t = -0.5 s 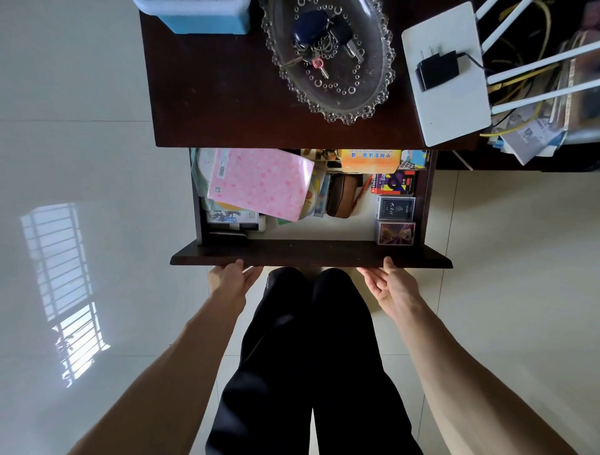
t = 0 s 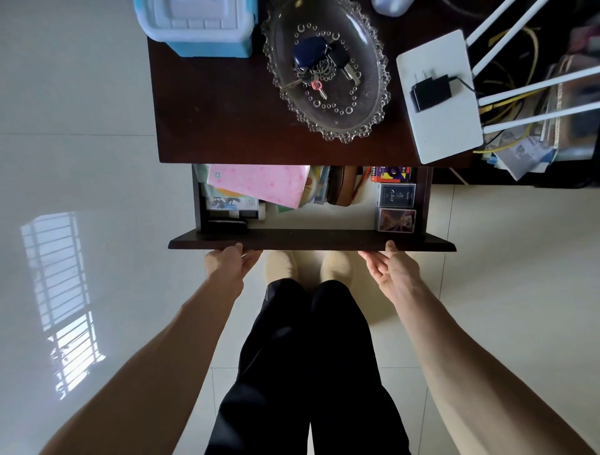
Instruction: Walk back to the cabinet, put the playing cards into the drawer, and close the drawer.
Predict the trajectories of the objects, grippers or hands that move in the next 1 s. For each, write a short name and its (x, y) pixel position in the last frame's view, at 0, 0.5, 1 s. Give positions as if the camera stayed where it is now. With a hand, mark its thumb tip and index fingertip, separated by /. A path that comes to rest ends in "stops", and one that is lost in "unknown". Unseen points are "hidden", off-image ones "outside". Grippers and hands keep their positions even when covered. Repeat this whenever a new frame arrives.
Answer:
dark wooden drawer: (312, 240) (313, 206) (313, 174)
left hand: (240, 253)/(242, 248) (241, 211)/(243, 212) (237, 183)/(243, 180)
right hand: (383, 246)/(378, 246) (387, 209)/(382, 210) (394, 183)/(391, 180)

